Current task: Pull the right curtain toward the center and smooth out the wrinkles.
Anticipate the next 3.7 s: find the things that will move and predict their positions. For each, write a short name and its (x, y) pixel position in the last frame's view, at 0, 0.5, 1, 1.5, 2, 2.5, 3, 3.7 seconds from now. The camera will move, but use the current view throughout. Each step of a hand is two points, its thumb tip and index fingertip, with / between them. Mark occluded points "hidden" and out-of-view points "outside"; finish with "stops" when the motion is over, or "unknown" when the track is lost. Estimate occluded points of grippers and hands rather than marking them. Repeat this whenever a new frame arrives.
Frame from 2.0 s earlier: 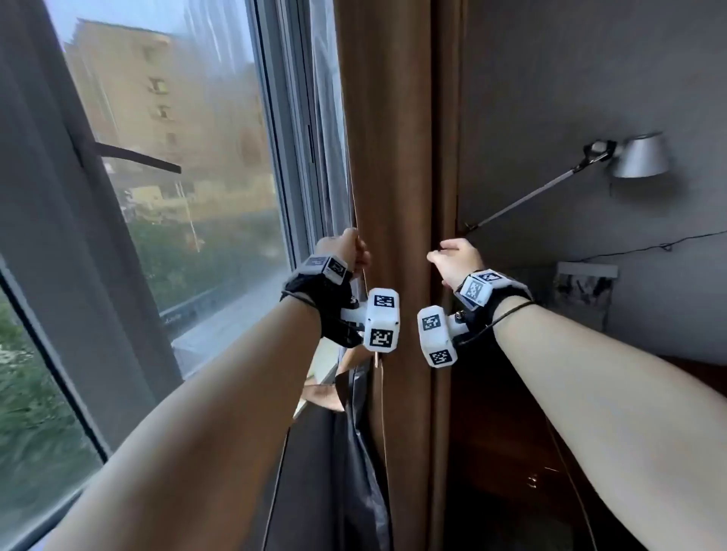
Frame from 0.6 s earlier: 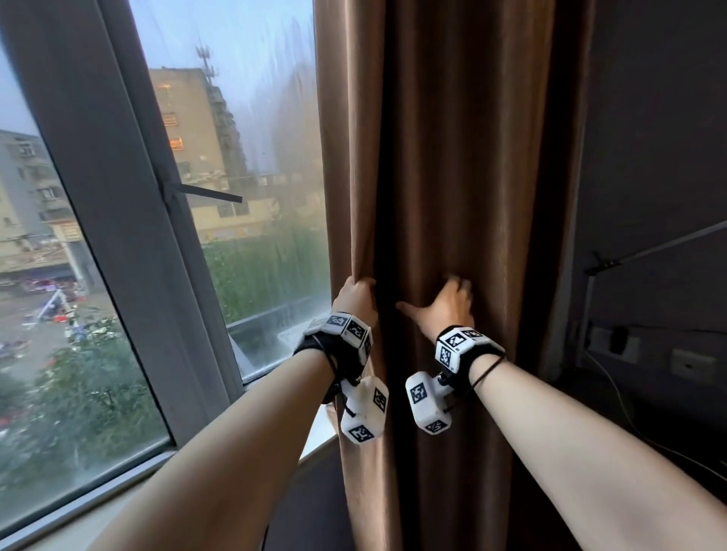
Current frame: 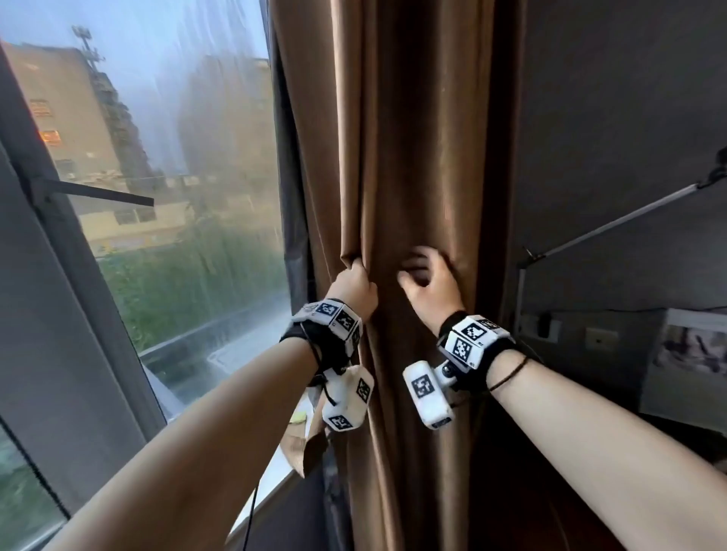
brown curtain: (403, 256) (423, 267) (417, 267) (405, 257) (391, 250) (385, 251) (395, 254) (414, 249)
left hand: (366, 282)/(356, 269) (418, 264)/(396, 256) (368, 300)/(387, 224) (401, 268)/(369, 287) (351, 290)/(350, 264) (388, 269)/(368, 254) (355, 277)/(381, 254) (401, 266)/(389, 262)
right hand: (398, 275)/(408, 251) (403, 294)/(404, 279) (418, 292)/(446, 264) (394, 295)/(387, 283) (444, 270)/(472, 252) (383, 290)/(370, 277) (442, 270)/(474, 252) (462, 258)/(490, 243)

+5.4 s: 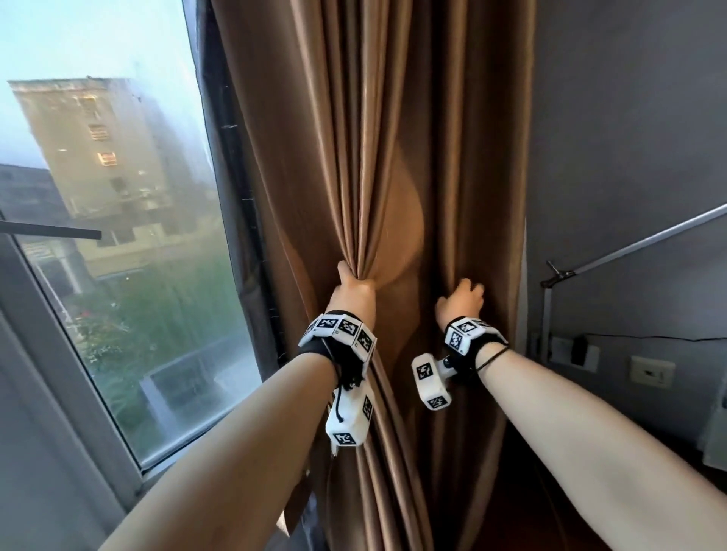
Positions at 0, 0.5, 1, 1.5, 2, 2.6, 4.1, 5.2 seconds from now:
brown curtain: (392, 267) (396, 269) (398, 273) (410, 276) (410, 282) (410, 266) (411, 269) (419, 274)
right hand: (441, 299)/(459, 286) (404, 317)/(403, 297) (445, 290)/(488, 279) (417, 308)/(408, 294) (457, 300)/(482, 287) (436, 272)/(445, 279) (398, 311)/(394, 293) (417, 310)/(416, 305)

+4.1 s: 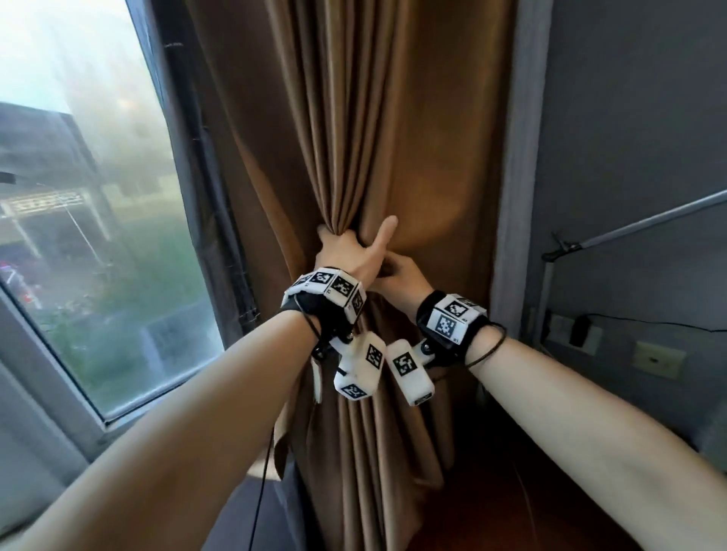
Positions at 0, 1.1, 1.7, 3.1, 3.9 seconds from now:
brown curtain: (375, 233) (383, 239) (369, 243) (335, 239) (341, 248)
left hand: (389, 227)/(357, 248) (412, 246)/(372, 231) (349, 266)/(372, 199) (359, 256)/(350, 231) (370, 283)/(380, 243)
right hand: (355, 281)/(356, 260) (380, 281)/(379, 275) (444, 254)/(494, 241) (394, 253)/(382, 265) (344, 277)/(356, 266)

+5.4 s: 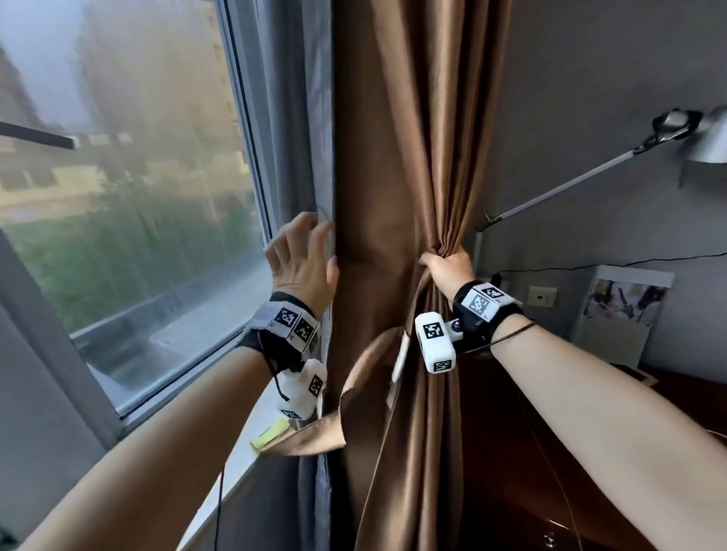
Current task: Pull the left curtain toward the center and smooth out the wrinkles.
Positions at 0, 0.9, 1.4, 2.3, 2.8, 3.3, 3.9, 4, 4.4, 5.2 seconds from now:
brown curtain: (415, 244) (438, 236) (439, 248) (440, 243) (442, 248) (430, 250) (441, 244) (442, 247) (421, 244) (445, 248)
silver-gray blackout curtain: (301, 210) (362, 234) (374, 255) (366, 249) (363, 259) (368, 253) (378, 253) (382, 256) (365, 251) (391, 262)
left hand: (335, 263)/(328, 224) (414, 284)/(420, 273) (378, 276)/(388, 270) (418, 271)/(411, 261) (358, 260)/(301, 260) (404, 278)/(411, 262) (372, 266)/(360, 253) (377, 272)/(372, 268) (394, 285)/(409, 263) (382, 268)/(385, 269)
right hand: (421, 257)/(431, 247) (398, 246)/(443, 240) (418, 246)/(438, 242) (396, 246)/(426, 249) (424, 254)/(436, 246) (386, 244)/(429, 248) (420, 254)/(437, 247) (419, 253)/(441, 246) (381, 247)/(435, 246) (425, 249)/(450, 240)

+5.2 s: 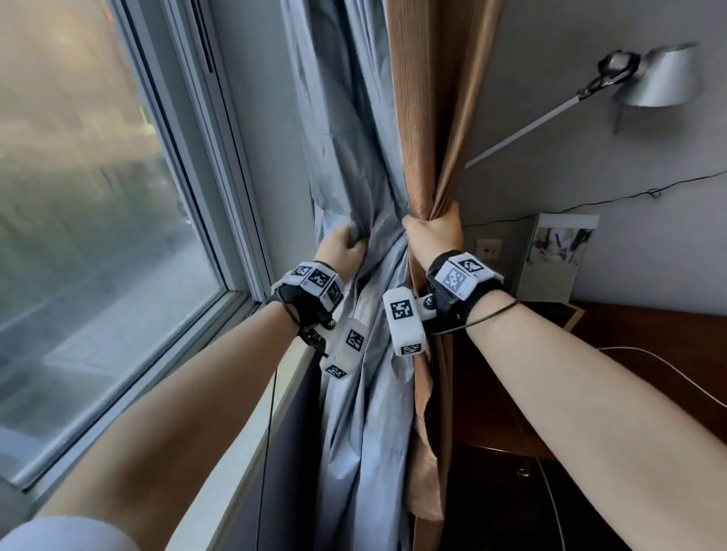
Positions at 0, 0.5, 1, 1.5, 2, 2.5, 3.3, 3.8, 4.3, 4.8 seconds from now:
silver-gray blackout curtain: (369, 233) (360, 221) (374, 223) (362, 221) (366, 235) (388, 230) (380, 226) (397, 228) (389, 238) (388, 242)
left hand: (357, 241)/(360, 241) (378, 255)/(399, 248) (353, 218)/(355, 220) (386, 235)/(396, 235) (354, 242)/(341, 229) (367, 225)/(382, 225) (362, 203)/(371, 223) (402, 188)/(425, 221) (404, 215)/(420, 225) (407, 214)/(407, 237)
right hand: (411, 214)/(434, 200) (397, 216)/(432, 205) (411, 218)/(433, 206) (385, 210)/(428, 211) (403, 218)/(430, 211) (413, 219)/(438, 203) (402, 219)/(430, 213) (401, 220)/(426, 208) (378, 239)/(386, 231) (385, 243)/(384, 237)

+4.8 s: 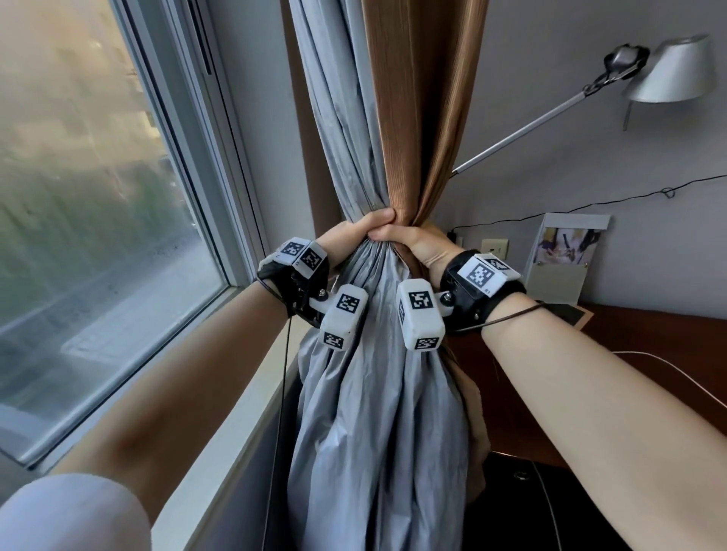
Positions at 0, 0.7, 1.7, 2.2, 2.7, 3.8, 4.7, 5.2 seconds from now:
brown curtain: (411, 216) (386, 217) (393, 211) (405, 216) (412, 214) (400, 213) (415, 213) (452, 211)
silver-gray blackout curtain: (373, 239) (351, 245) (353, 233) (363, 238) (367, 237) (358, 239) (371, 240) (400, 237)
brown fabric tieback strap: (475, 437) (475, 437) (475, 437) (475, 437) (475, 437) (427, 503) (351, 422) (378, 322)
left hand: (391, 211)/(393, 234) (388, 213)/(386, 220) (370, 243)/(346, 240) (400, 350)/(407, 342) (416, 336)/(425, 311) (387, 319)/(380, 311) (360, 322)/(354, 321) (332, 266)/(336, 265)
right hand: (368, 240)/(369, 234) (345, 243)/(355, 228) (356, 233)/(364, 231) (369, 237)/(381, 230) (377, 235)/(388, 229) (368, 235)/(381, 230) (381, 233)/(390, 232) (418, 239)/(404, 236)

